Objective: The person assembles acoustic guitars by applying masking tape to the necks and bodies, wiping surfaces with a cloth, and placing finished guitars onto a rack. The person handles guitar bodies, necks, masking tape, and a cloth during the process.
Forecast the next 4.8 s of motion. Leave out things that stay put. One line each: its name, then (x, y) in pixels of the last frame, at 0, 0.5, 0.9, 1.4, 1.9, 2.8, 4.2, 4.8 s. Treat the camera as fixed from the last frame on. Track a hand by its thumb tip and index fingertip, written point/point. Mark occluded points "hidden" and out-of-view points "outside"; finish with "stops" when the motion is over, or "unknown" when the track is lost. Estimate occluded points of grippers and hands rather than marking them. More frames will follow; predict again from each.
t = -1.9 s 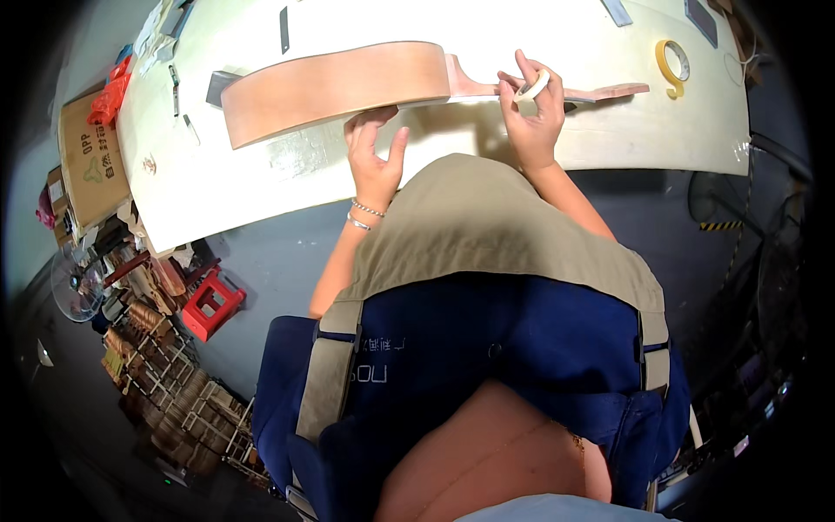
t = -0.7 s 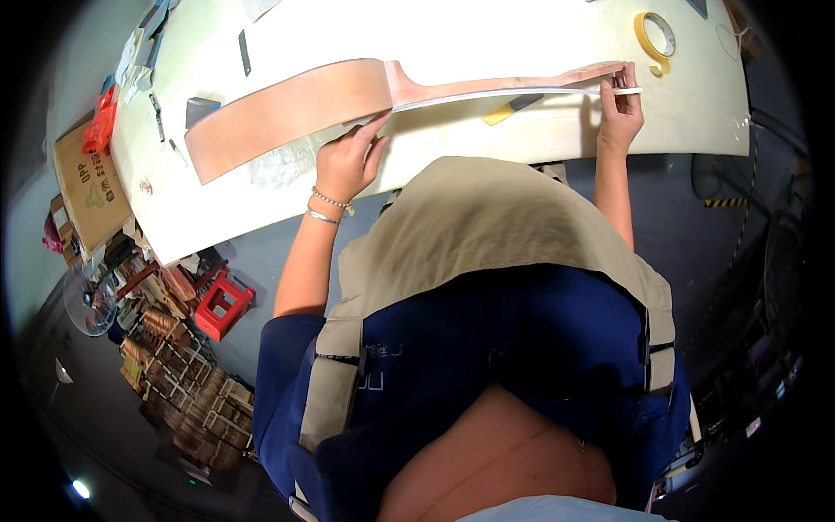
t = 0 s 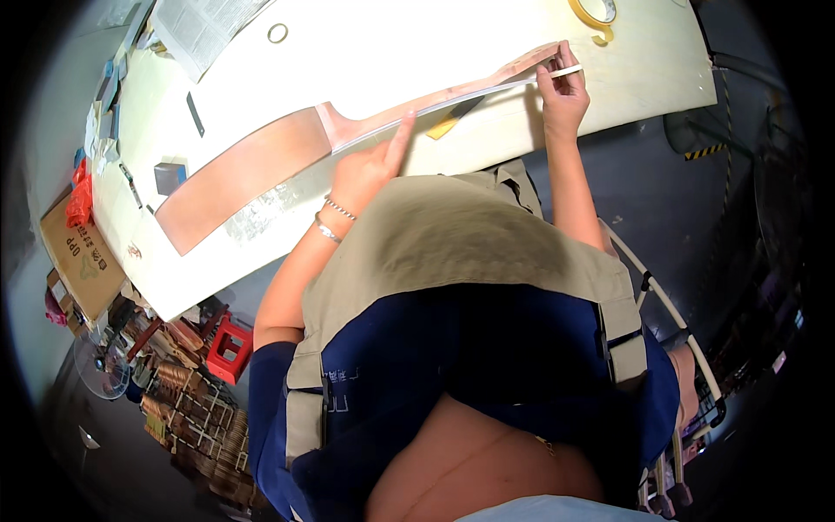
small wooden guitar with reddish headstock: (298, 144) (284, 147) (252, 158) (272, 142) (289, 147) (322, 114) (514, 470) (530, 458)
thin white tape roll: (565, 72) (559, 67) (563, 85) (615, 90) stops
left hand: (392, 158)/(410, 110) (477, 94)/(478, 77) (480, 91)/(480, 86) (425, 107)/(418, 92) (459, 112)/(447, 94) (193, 192)/(165, 183) (455, 309)/(498, 293) (447, 277)/(484, 261)
right hand: (538, 69)/(560, 44) (530, 63)/(553, 38) (525, 76)/(562, 60) (603, 91)/(625, 78) (458, 109)/(457, 52) (426, 135)/(429, 136) (514, 521)/outside outside

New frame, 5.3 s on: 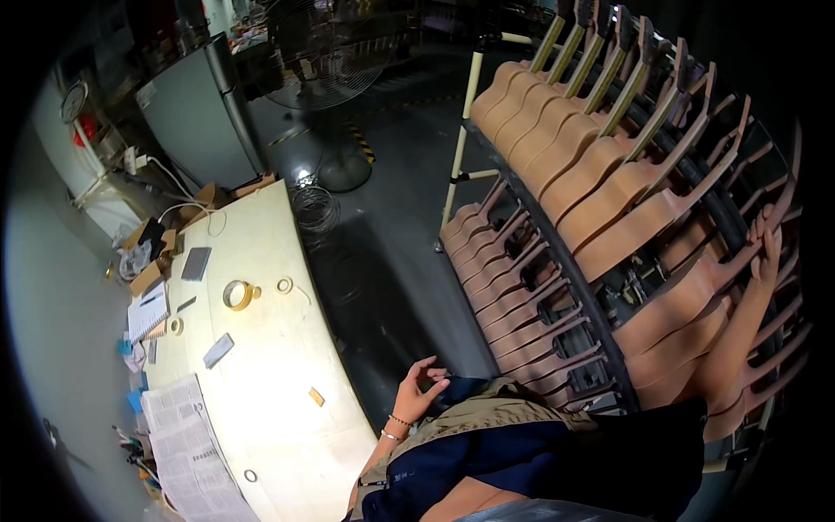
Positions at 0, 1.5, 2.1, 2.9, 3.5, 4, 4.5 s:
small wooden guitar with dark headstock: (681, 295) (345, 474) (332, 500) stops
wide yellow masking tape roll: (237, 295) (237, 295) (246, 308) (281, 343) (283, 322) (287, 327) (289, 333)
left hand: (446, 382)/(434, 360) (261, 439)/(251, 440) (294, 427)/(289, 423) (306, 460)/(309, 460) (331, 511)/outside (341, 496)/(318, 508) (330, 378)/(298, 380)
right hand: (764, 227)/(759, 206) (283, 356)/(279, 351) (246, 324)/(235, 302) (277, 319)/(264, 326) (283, 351)/(259, 315) (288, 355)/(265, 319) (287, 361)/(266, 342)

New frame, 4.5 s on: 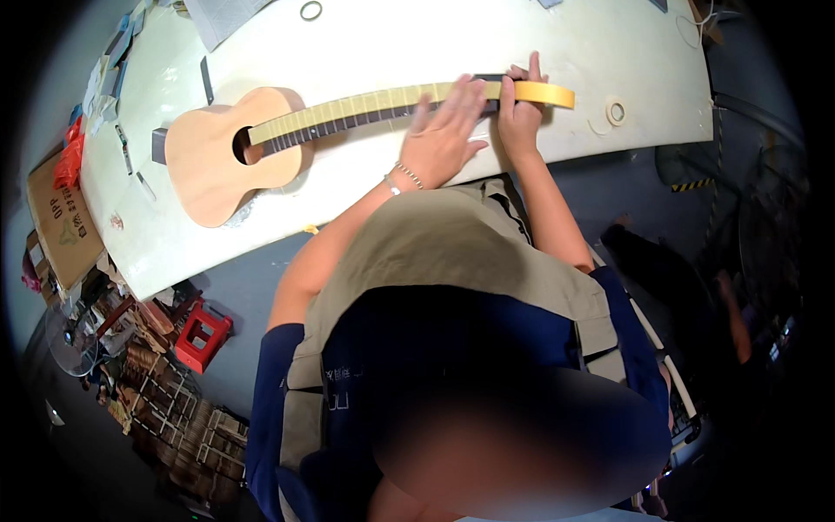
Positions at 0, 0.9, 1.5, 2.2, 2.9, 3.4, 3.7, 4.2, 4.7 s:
wide yellow masking tape roll: (545, 95) (540, 73) (540, 93) (546, 69) (538, 69) (538, 73) (538, 74) (540, 76) (598, 31)
blade with yellow taped handle: (459, 114) (435, 86) (445, 131) (438, 134) (438, 134) (446, 130) (443, 108) (436, 89) (443, 123)
left hand: (473, 145)/(474, 99) (446, 93)/(422, 62) (452, 128)/(435, 90) (266, 134)/(258, 135) (312, 152)/(261, 127) (450, 138)/(445, 116) (438, 117)/(430, 106) (441, 93)/(422, 64) (450, 136)/(454, 117)
right hand: (503, 81)/(535, 55) (496, 63)/(504, 39) (495, 93)/(533, 49) (498, 67)/(542, 23) (494, 67)/(557, 36) (493, 65)/(504, 49) (491, 67)/(502, 48) (484, 73)/(501, 45) (577, 39)/(584, 28)

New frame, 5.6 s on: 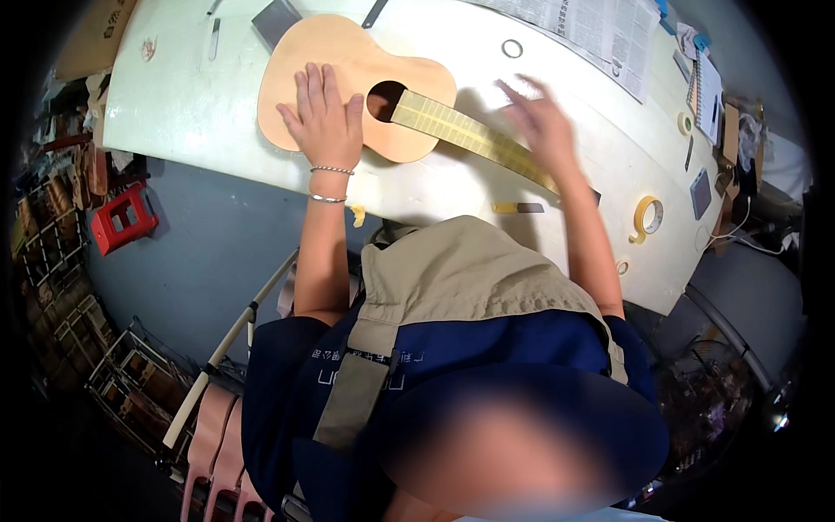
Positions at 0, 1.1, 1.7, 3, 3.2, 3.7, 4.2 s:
pale blue-grey sanding strip: hidden (403, 121) (609, 139) stops
newspaper sheet: (581, 29) (581, 29) (581, 29) (581, 29) (581, 29) (581, 29) outside
small yellow tape scrap: hidden hidden hidden (359, 138) (349, 211) (363, 214) (363, 214)
left hand: (358, 95)/(324, 67) (376, 95)/(336, 67) (401, 98)/(394, 102) (350, 143)/(341, 133) (345, 207)/(323, 203) (362, 150)/(353, 158) (544, 44)/(548, 28)
right hand: (513, 110)/(513, 87) (413, 122)/(408, 107) (574, 149)/(577, 135) (567, 154)/(559, 147) (568, 154)/(559, 146) (561, 158)/(553, 151) (551, 160)/(547, 155)

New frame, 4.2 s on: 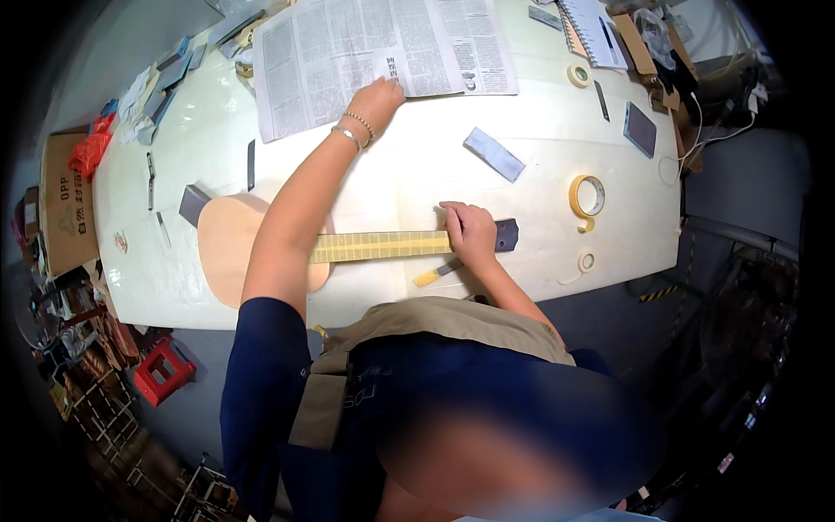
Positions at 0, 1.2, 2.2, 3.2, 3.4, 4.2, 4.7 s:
newspaper sheet: (381, 55) (361, 94) (276, 253) (285, 245) (285, 249) (285, 238) (289, 242)
left hand: (398, 102)/(395, 85) (308, 170)/(337, 146) (269, 253)/(260, 225) (282, 245)/(286, 208) (279, 260)/(282, 244) (295, 264)/(285, 259) (295, 261)/(289, 253)
right hand: (448, 211)/(444, 208) (406, 136)/(408, 125) (401, 212)/(394, 204) (400, 207)/(407, 208) (400, 205)/(409, 210) (400, 205)/(408, 206) (405, 202)/(412, 203)

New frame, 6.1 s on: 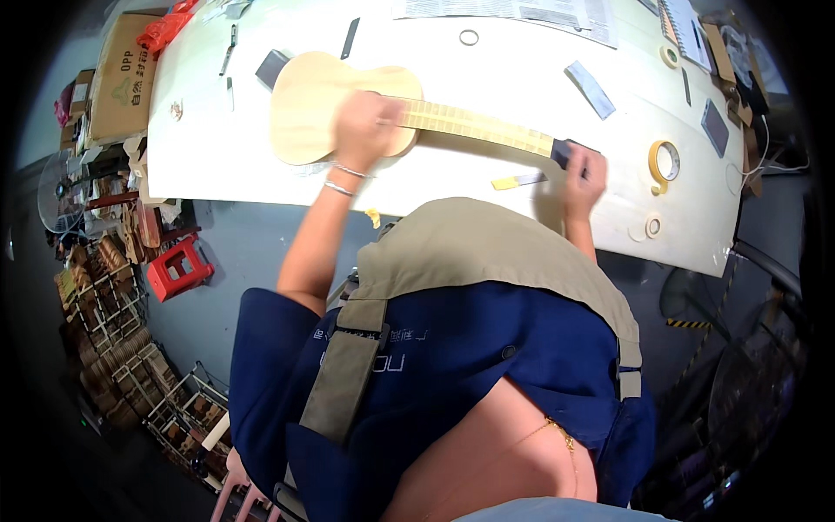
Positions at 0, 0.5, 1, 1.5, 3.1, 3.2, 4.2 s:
small wooden guitar with dark headstock: (417, 115) (403, 115) (429, 104) (473, 98) (575, 144) stops
thin white tape roll: (652, 227) (652, 227) (652, 227) (650, 227) (693, 260) (702, 256) (690, 244)
wide yellow masking tape roll: (664, 162) (675, 144) stops
left hand: (407, 114)/(407, 106) (374, 134)/(366, 122) (460, 115)/(468, 85) (304, 57)/(313, 60) (411, 133)/(411, 134) (391, 122)/(393, 124) (395, 131)/(399, 120)
right hand: (583, 150)/(582, 148) (661, 149)/(671, 144) (617, 214)/(619, 217) (643, 221)/(634, 223) (670, 236)/(700, 233) (686, 236)/(710, 235) (676, 235)/(698, 232)

